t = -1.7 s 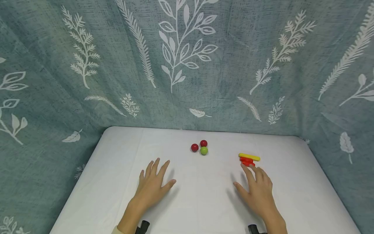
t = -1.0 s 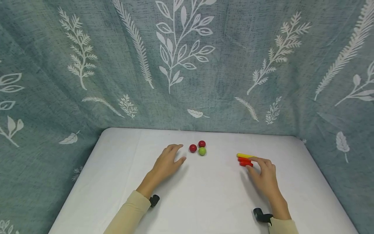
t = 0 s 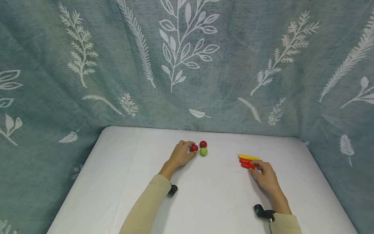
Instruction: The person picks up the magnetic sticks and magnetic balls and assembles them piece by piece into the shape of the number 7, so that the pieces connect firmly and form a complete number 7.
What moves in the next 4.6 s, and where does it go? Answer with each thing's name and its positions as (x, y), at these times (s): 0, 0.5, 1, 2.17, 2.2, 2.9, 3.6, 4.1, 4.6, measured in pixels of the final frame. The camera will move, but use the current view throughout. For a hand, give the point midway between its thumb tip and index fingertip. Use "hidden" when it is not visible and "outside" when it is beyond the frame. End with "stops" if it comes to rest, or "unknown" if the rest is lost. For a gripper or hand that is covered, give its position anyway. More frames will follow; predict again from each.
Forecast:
red magnetic ball: (194, 148) (194, 148) (193, 149) (171, 164) (170, 164) (164, 168) stops
short red magnetic stick: (248, 166) (248, 167) (249, 166) (222, 165) (221, 165) (200, 167) (182, 168) (176, 169) (174, 170)
left hand: (200, 146) (199, 147) (198, 146) (178, 161) (177, 161) (171, 166) stops
right hand: (252, 165) (252, 166) (253, 165) (227, 164) (226, 164) (205, 165) (188, 166) (182, 168) (181, 167)

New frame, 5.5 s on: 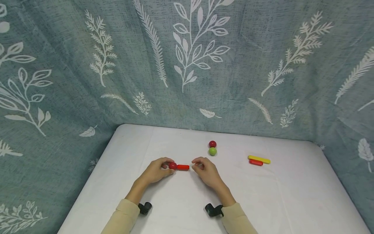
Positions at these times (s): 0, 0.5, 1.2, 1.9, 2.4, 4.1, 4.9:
green magnetic ball: (213, 151) (213, 151) (213, 151) (213, 151) (213, 152) (196, 169) (193, 170)
right hand: (197, 163) (210, 157) (219, 150) (217, 150) (218, 150) (201, 168) (199, 168)

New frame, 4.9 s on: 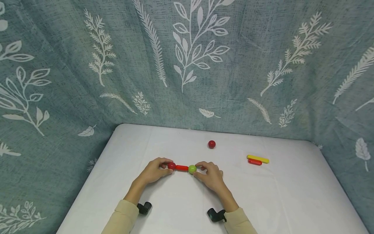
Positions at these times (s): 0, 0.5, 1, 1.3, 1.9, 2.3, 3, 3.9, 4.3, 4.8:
short red magnetic stick: (255, 162) (255, 162) (255, 162) (255, 162) (255, 162) (255, 162) (255, 164) (247, 166) (232, 169) (212, 178)
right hand: (198, 168) (199, 167) (214, 163) (226, 161) (248, 158) (253, 158) (257, 162) (249, 164) (234, 168) (215, 176)

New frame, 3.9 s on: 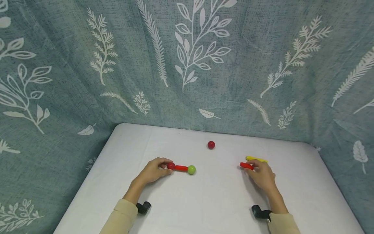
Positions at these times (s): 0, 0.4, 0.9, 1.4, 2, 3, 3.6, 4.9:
short red magnetic stick: (247, 166) (232, 170) (212, 178) (194, 185) (175, 193) (167, 200) stops
right hand: (248, 164) (234, 168) (214, 176) (197, 183) (179, 192) (171, 199) (172, 199) (220, 174)

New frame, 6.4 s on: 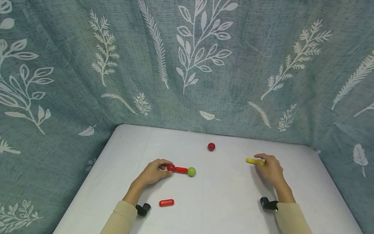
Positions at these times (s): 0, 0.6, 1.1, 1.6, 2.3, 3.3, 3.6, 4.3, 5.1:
long yellow magnetic stick: (256, 162) (256, 162) (253, 160) (243, 162) (219, 172) (195, 183) (191, 184) (185, 186) (184, 184)
right hand: (257, 158) (255, 160) (253, 157) (243, 156) (222, 166) (201, 177) (196, 178) (190, 180) (189, 179)

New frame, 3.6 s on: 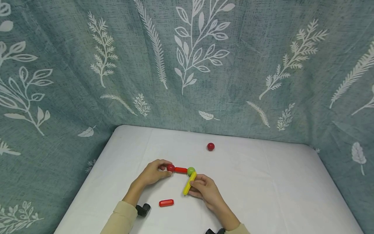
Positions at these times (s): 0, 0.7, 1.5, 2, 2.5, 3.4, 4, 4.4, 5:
short red magnetic stick: (167, 203) (167, 203) (167, 203) (167, 203) (167, 203) (167, 203) (172, 199) (174, 200) (168, 202)
left hand: (177, 167) (177, 167) (177, 165) (175, 179) (176, 194) (177, 201) (180, 198) (182, 198) (177, 200)

